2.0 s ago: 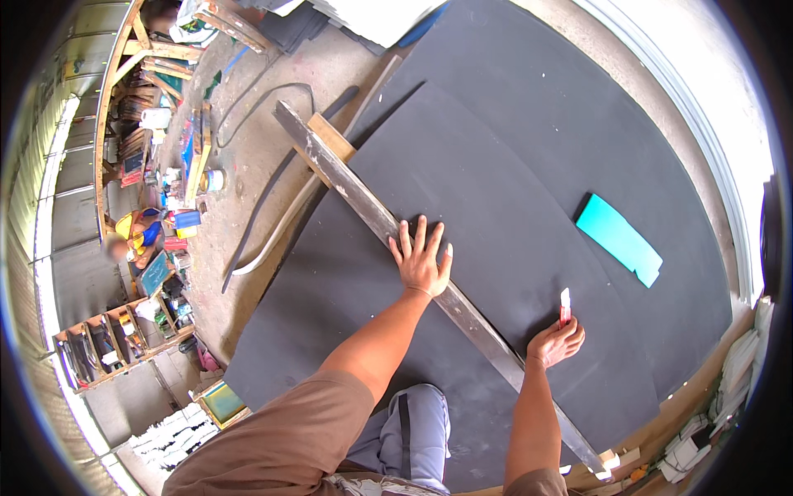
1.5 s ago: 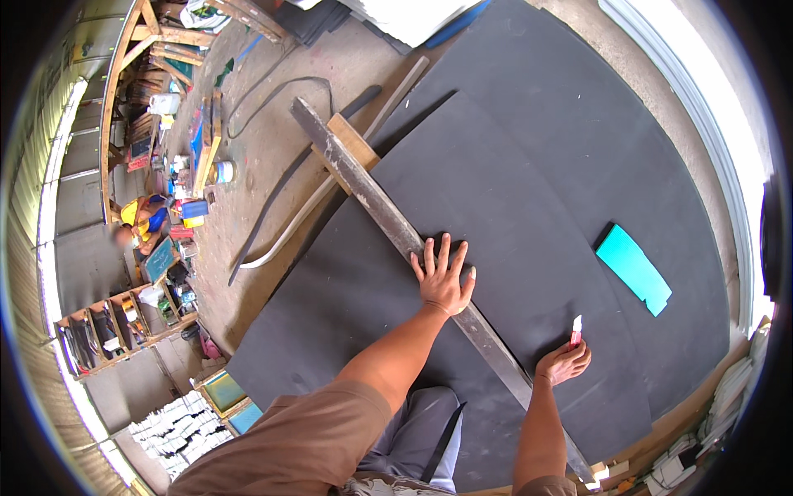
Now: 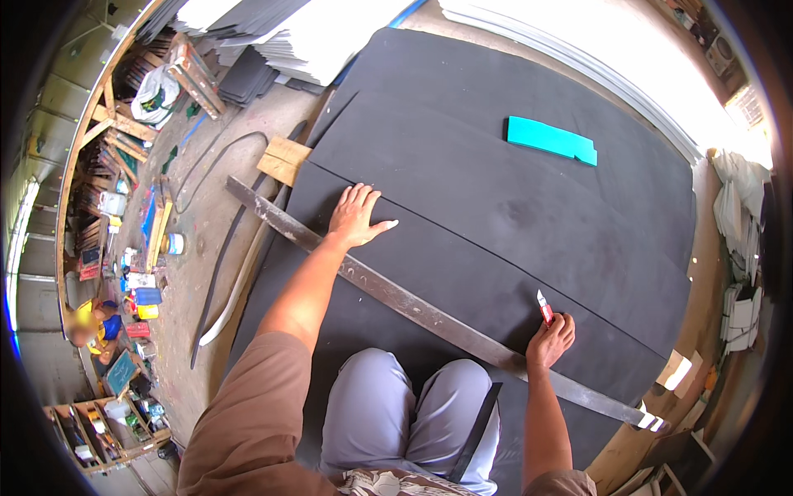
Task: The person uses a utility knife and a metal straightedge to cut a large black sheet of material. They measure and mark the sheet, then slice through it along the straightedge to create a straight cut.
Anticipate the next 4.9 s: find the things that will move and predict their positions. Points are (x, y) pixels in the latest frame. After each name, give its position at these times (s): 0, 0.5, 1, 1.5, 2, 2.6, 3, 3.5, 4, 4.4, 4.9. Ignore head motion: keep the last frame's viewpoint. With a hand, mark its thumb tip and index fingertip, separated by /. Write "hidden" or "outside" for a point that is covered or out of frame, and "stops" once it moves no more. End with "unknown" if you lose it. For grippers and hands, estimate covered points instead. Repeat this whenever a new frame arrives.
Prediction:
red utility knife: (545, 309) (550, 310) (602, 366) (614, 383) (646, 366) (636, 350) (631, 342) (631, 341) (629, 340) (637, 345) (643, 348)
large black foam sheet: (396, 335) (396, 335) (522, 438) (645, 445) (635, 449) (629, 369) (616, 365) (622, 368) stops
left hand: (394, 222)/(377, 189) (478, 266)/(459, 239) (513, 271)/(487, 247) (585, 330)/(570, 305) (596, 334)/(581, 310) (595, 343)/(589, 332) stops
right hand: (546, 323)/(556, 314) (550, 322)/(558, 316) (595, 372)/(597, 371) (606, 386)/(605, 387) (645, 379)/(650, 371) (642, 358)/(644, 351) (643, 350)/(642, 342) (643, 347)/(640, 340) (642, 348)/(639, 340) (649, 354)/(647, 345) (655, 357)/(652, 348)

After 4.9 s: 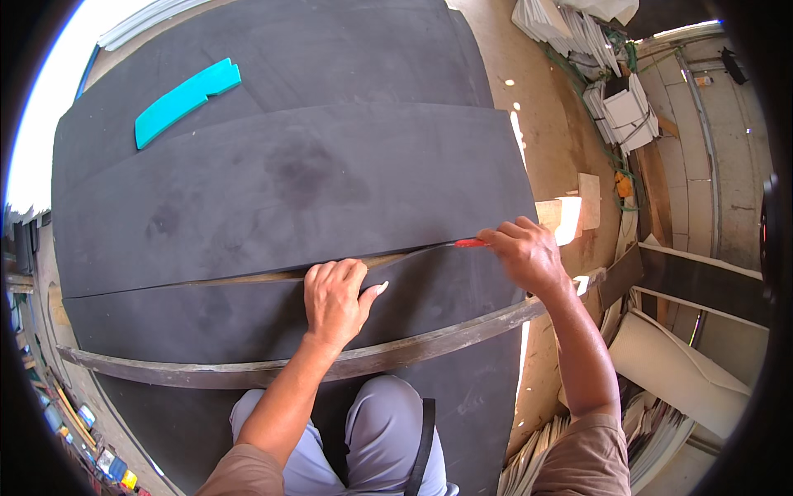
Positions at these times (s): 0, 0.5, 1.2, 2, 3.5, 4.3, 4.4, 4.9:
red utility knife: (470, 243) (476, 241) (562, 232) (532, 288) (542, 290) (566, 286) (560, 286) (568, 280)
long black foam strip: (295, 192) (295, 192) (295, 192) (319, 209) (319, 207) (324, 202) stops
large black foam sheet: (351, 382) (350, 382) (363, 375) (389, 385) (398, 385) (402, 384) stops
left hand: (380, 286)/(363, 275) (381, 286)/(362, 275) (444, 266)/(409, 268) (453, 306)/(435, 304) (457, 313)/(443, 301) (453, 312)/(439, 297) stops
right hand: (500, 243)/(484, 235) (505, 242)/(492, 232) (553, 243)/(554, 239) (549, 298)/(548, 283) (568, 302)/(558, 290) (584, 297)/(578, 285) (584, 299)/(576, 286) (586, 291)/(584, 281)

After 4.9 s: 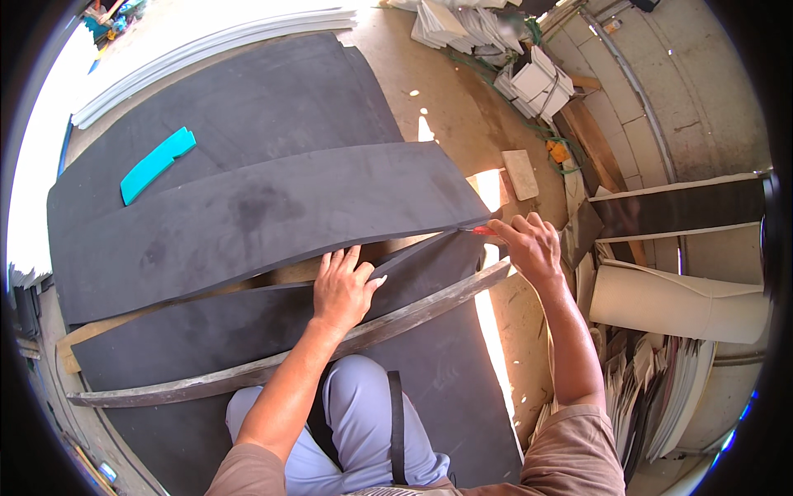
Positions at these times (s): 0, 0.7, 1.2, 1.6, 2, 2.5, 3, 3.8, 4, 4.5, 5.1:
red utility knife: (481, 231) (494, 214) (513, 226) (468, 244) (471, 242) (488, 240) (494, 238) (494, 235) (498, 232) (496, 232) (499, 227)
large black foam sheet: (359, 351) (369, 351) (373, 353) (372, 353) (370, 354) (373, 353) stops
left hand: (381, 281)/(367, 270) (381, 279)/(360, 269) (425, 260)/(404, 249) (424, 262)/(403, 247) (424, 263)/(406, 245) (425, 264)/(405, 240) (425, 267)/(404, 237) (423, 267)/(401, 231) stops
right hand: (503, 235)/(495, 227) (491, 217)/(488, 225) (506, 238)/(508, 229) (493, 248)/(483, 241) (498, 247)/(486, 239) (516, 247)/(504, 240) (521, 244)/(510, 239) (519, 239)/(512, 237) (523, 235)/(515, 233) stops

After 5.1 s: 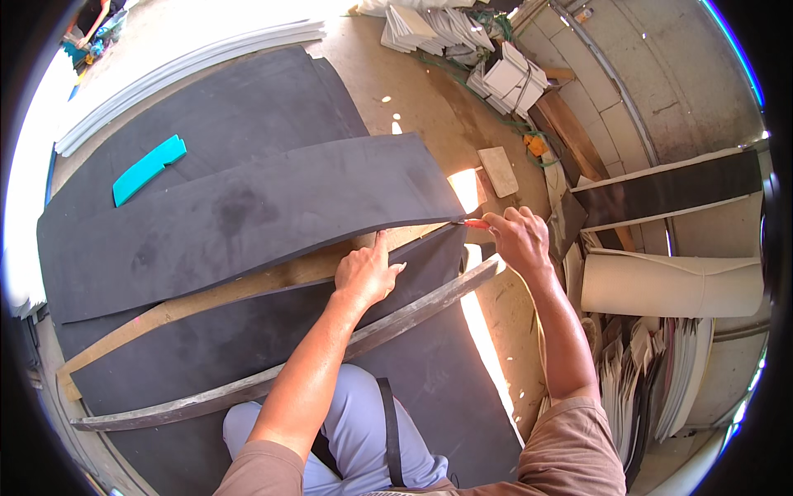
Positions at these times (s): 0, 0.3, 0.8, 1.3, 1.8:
red utility knife: (476, 223) (504, 219) (385, 297) (357, 317) (357, 317)
long black foam strip: (250, 217) (252, 213) (225, 227) (182, 243) (173, 250)
large black foam sheet: (363, 356) (364, 357) (235, 405) stops
left hand: (402, 267)/(377, 231) (406, 268)/(382, 221) (309, 292)/(293, 256) (209, 330)/(187, 308) (145, 302)/(151, 307)
right hand: (497, 227)/(490, 223) (520, 223)/(517, 215) (398, 306)/(400, 292) (269, 279)/(265, 250) (270, 274)/(255, 227)

